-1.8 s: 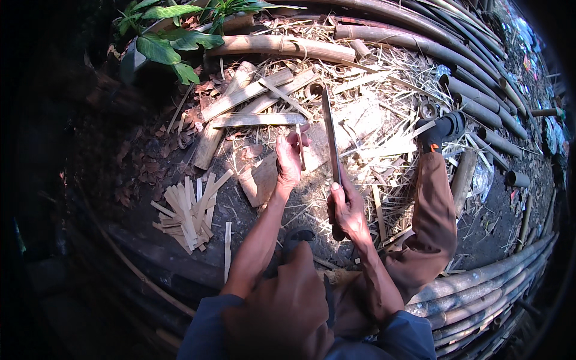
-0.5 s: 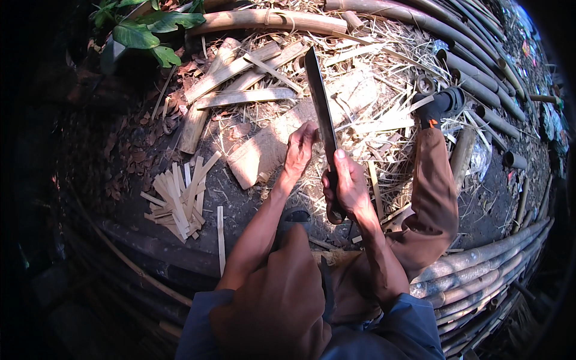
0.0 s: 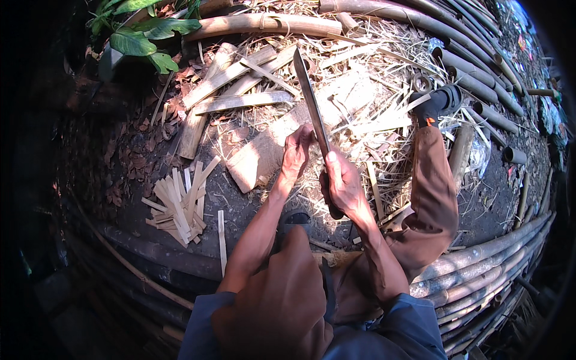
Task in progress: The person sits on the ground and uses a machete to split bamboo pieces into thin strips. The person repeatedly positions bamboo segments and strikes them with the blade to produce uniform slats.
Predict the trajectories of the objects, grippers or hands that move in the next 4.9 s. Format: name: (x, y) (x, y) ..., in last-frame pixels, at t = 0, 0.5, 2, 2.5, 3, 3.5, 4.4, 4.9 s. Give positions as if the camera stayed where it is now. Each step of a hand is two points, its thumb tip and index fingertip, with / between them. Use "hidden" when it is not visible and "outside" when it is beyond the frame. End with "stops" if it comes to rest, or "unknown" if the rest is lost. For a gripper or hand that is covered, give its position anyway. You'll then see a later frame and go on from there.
machete: (313, 112) (314, 107) (292, 134) (287, 131) (289, 143) (289, 143) (289, 157) (299, 155)
pale bamboo slat: (311, 135) (313, 131) (285, 147) (282, 144) (292, 147) (281, 144) (223, 173) (260, 151)
left hand: (306, 128)/(315, 139) (311, 123)/(318, 134) (255, 155)/(264, 150) (301, 147)/(287, 126) (305, 156)/(293, 125) (306, 150)/(301, 137) (190, 122)/(194, 116) (233, 141)/(235, 143)
right hand: (328, 156)/(320, 139) (329, 152)/(325, 134) (305, 156)/(305, 163) (298, 168)/(303, 165) (302, 177)/(307, 174) (301, 175)/(310, 174) (299, 192)/(307, 192) (301, 192)/(311, 186)

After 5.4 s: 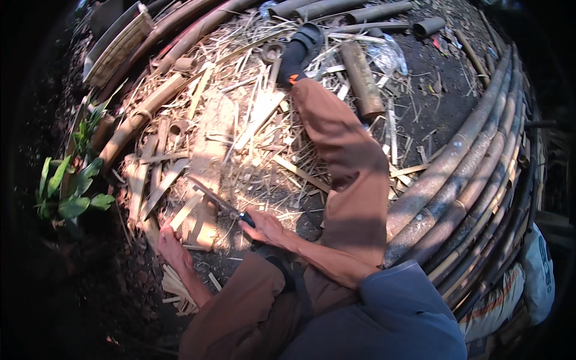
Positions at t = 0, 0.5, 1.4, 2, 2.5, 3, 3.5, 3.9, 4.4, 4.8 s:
machete: (216, 198) (213, 208) (234, 190) (214, 210) (227, 206) (220, 206) (217, 208) (200, 226) (214, 206) (224, 205)
pale bamboo slat: (184, 211) (193, 211) (198, 203) (190, 218) (186, 215) (195, 224) (195, 221) (193, 218) (195, 213) (194, 213)
left hand: (170, 224)/(171, 216) (174, 222)/(183, 218) (174, 219)/(179, 212) (183, 227)/(190, 219) (197, 205)/(196, 199) (180, 235)/(192, 231) (176, 233)/(182, 230) (173, 232)/(184, 226) (175, 229)/(186, 222) (178, 233)/(187, 225)
right hand: (242, 223)/(248, 216) (241, 228)/(250, 223) (254, 211)/(263, 214) (241, 229)/(250, 225) (250, 219)/(260, 222) (246, 223)/(258, 222) (245, 227)/(257, 223) (237, 241)/(246, 236) (238, 230)/(246, 226) (242, 233)/(254, 229)

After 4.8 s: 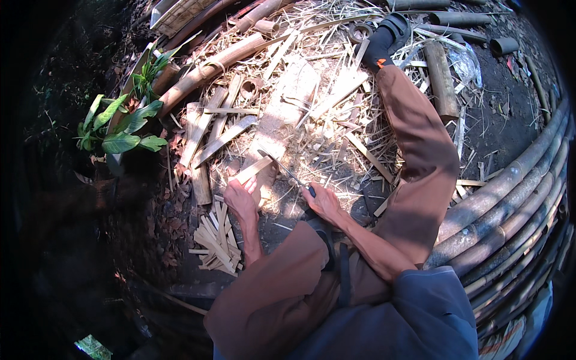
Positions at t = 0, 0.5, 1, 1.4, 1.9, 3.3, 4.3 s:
machete: (284, 169) (287, 170) (293, 163) (298, 165) (313, 146) (253, 138) (255, 134)
pale bamboo slat: (252, 170) (254, 172) (213, 219) (222, 222) stops
pale bamboo slat: (227, 208) (227, 208) (227, 208) (227, 208) (183, 206) (240, 161) (243, 161)
left hand: (230, 185)/(241, 180) (236, 179)/(249, 174) (215, 249)/(220, 238) (243, 204)/(248, 208) (227, 187)/(225, 183) (279, 156)/(267, 145) (271, 149)/(281, 148)
right hand: (296, 200)/(308, 200) (307, 194)/(316, 194) (314, 183)/(323, 189) (320, 180)/(328, 185) (331, 173)/(337, 184) (275, 160)/(281, 173) (278, 164)/(275, 156)

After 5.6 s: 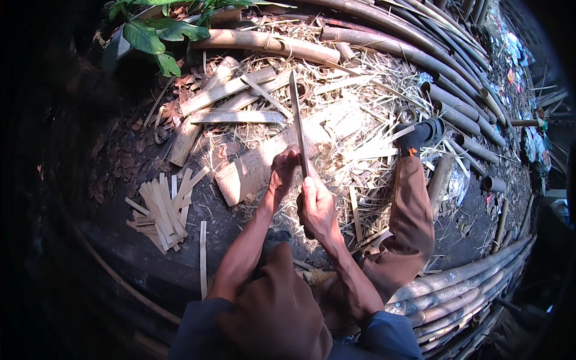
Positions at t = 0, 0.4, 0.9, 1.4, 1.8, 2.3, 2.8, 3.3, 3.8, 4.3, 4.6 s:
machete: (299, 130) (296, 136) (279, 132) (270, 150) (256, 151) (285, 165) (254, 164) (284, 167) (282, 176) (289, 173) (298, 172)
pale bamboo slat: (295, 157) (273, 159) (267, 166) (260, 159) (266, 165) (264, 160) (261, 156) (263, 153) (266, 156) (248, 164) (188, 166)
left hand: (299, 148)/(304, 160) (251, 160)/(255, 151) (242, 166)/(255, 172) (258, 150)/(258, 163) (259, 161)/(262, 171) (250, 159)/(251, 167) (249, 151)/(252, 160) (249, 145)/(253, 156) (252, 149)/(255, 160) (232, 171)/(236, 176) (175, 205)/(182, 199)
right hand: (307, 180)/(306, 163) (301, 179)/(300, 163) (290, 179)/(293, 165) (276, 192)/(280, 191) (283, 195)/(280, 199) (282, 195)/(281, 198) (284, 201)/(285, 210) (290, 198)/(290, 206) (296, 207)/(299, 215) (302, 203)/(298, 212) (304, 202)/(300, 212)

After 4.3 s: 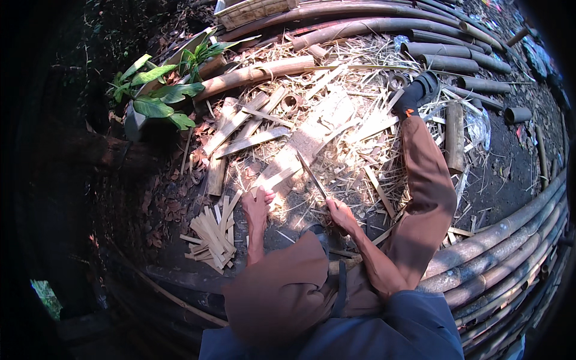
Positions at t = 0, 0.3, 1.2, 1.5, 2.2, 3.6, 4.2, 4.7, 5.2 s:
machete: (312, 176) (321, 174) (332, 165) (361, 170) (452, 129) (297, 175) (293, 175) (320, 142) (343, 123)
pale bamboo slat: (275, 178) (228, 195) (228, 211) stops
bamboo slat with grey skin: hidden hidden hidden hidden (385, 126) (302, 187) (304, 223) (282, 178) (292, 206)
left hand: (259, 186)/(265, 190) (222, 227)/(228, 221) (290, 222)/(293, 221) (300, 180)/(302, 178) (376, 139)/(374, 131) (288, 204)/(298, 208) (299, 208)/(311, 206) (288, 186)/(289, 177) (293, 220)/(297, 212)
right hand: (330, 199)/(331, 209) (334, 198)/(334, 209) (343, 204)/(346, 209) (356, 196)/(354, 207) (439, 155)/(430, 161) (332, 195)/(335, 188) (330, 193)/(330, 182) (326, 184)/(332, 183) (357, 157)/(361, 156)

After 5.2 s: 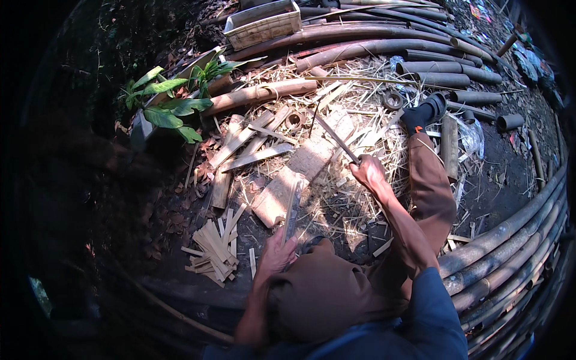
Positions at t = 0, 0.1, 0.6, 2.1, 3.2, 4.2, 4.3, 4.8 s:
machete: (337, 139) (319, 146) (341, 156) (308, 181) (277, 184) (317, 152) (314, 158) (341, 141)
bamboo slat with grey skin: (292, 216) (288, 219) (293, 218) (275, 172) (284, 180) (286, 173) (296, 185) (278, 230)
left hand: (293, 228)/(297, 222) (286, 221)/(294, 217) (291, 221)/(293, 211) (263, 169)/(260, 166) (275, 182)/(275, 185) (290, 166)/(289, 161) (296, 175)/(296, 171) (288, 227)/(287, 215)
right hand: (351, 170)/(355, 170) (344, 178)/(348, 178) (355, 189)/(358, 188) (323, 217)/(326, 200) (297, 213)/(305, 212) (337, 189)/(338, 176) (335, 192)/(338, 182) (354, 176)/(357, 178)

